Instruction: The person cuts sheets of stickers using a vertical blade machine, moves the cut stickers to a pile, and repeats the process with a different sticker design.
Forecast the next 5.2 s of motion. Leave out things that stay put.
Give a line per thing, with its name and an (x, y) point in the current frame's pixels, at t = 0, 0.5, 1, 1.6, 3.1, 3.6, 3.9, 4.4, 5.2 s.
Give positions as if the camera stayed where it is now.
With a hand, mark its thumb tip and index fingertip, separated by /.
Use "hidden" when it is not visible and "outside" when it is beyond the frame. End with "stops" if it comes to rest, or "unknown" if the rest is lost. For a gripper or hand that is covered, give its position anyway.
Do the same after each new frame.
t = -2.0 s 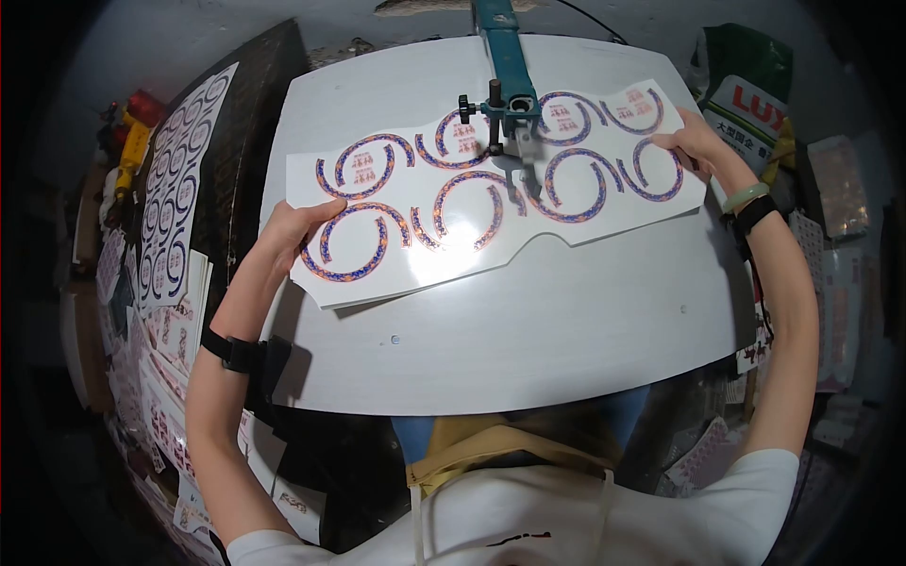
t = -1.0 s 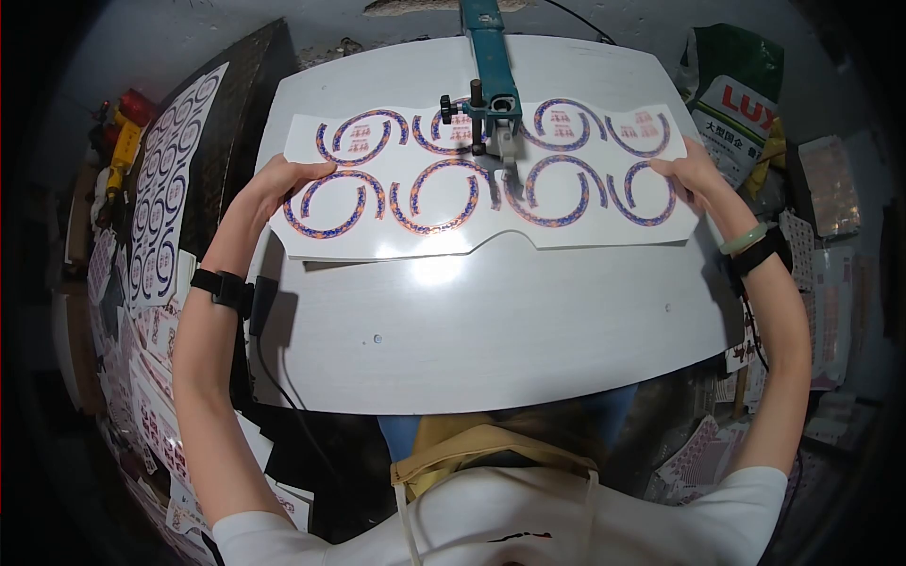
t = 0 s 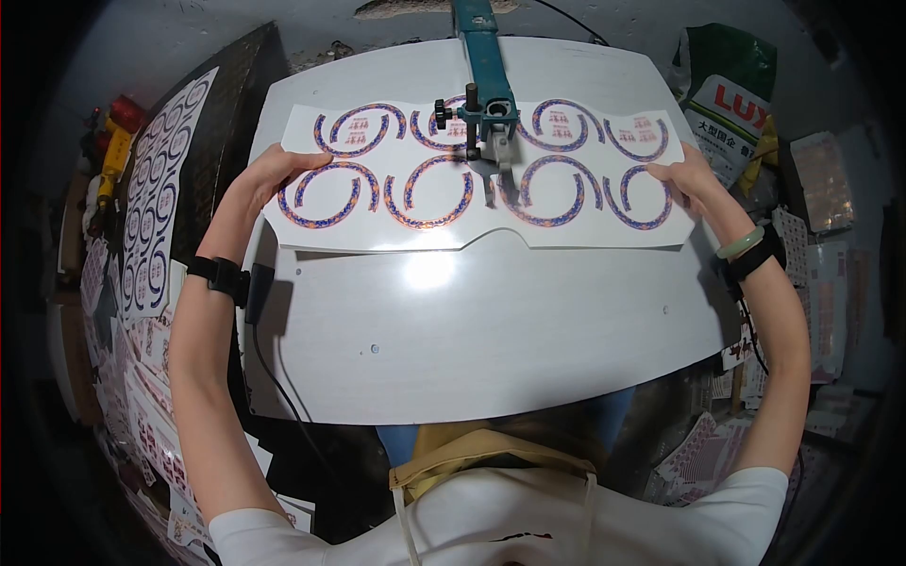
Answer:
small stack of sticker sheets with purple arcs: (478, 175) (479, 169) (484, 166) (484, 158) (376, 301) (367, 296) (315, 319) (145, 471) (164, 474)
left hand: (329, 160)/(326, 152) (334, 145)/(333, 142) (343, 127)/(340, 125) (345, 116)/(343, 117) (273, 379)/(257, 353) (282, 393)/(290, 374) (247, 457)/(230, 423) (173, 518)/(168, 516) (194, 528)/(193, 526)
right hand: (650, 166)/(653, 150) (652, 167)/(655, 153) (653, 176)/(658, 162) (651, 171)/(656, 157) (462, 287)/(450, 230) (430, 281)/(415, 234) (390, 295)/(374, 262) (211, 375)/(219, 343) (147, 259)/(157, 253)

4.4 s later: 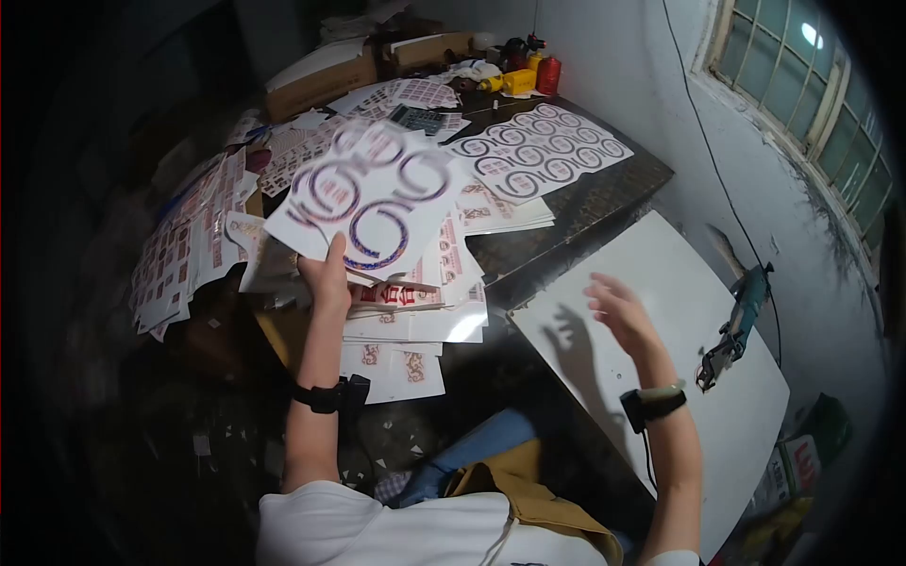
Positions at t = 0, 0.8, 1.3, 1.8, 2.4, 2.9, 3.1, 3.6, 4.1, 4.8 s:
small stack of sticker sheets with purple arcs: (368, 198) (371, 222) (380, 219) stops
large stack of sticker sheets with dark arcs: (539, 150) (538, 150) (540, 141) (614, 221) (704, 297) (712, 347) (708, 350) (713, 349) (705, 361) (698, 381)
left hand: (342, 235)/(325, 225) (331, 262)/(317, 258) (337, 272)/(297, 264) (491, 240)/(473, 213) (615, 206)/(616, 184) (661, 271)/(660, 246) (657, 279)/(662, 260) (649, 305)/(658, 275) (636, 327)/(656, 294) (652, 316)/(666, 280)
right hand: (598, 284)/(591, 279) (536, 175)/(536, 180) (533, 163)/(530, 157) (687, 207)/(680, 202) (832, 384)/(829, 349) (821, 438)/(826, 423) (818, 442)/(828, 426) (771, 465)/(781, 454) (760, 482)/(774, 466) (771, 497)/(779, 480)

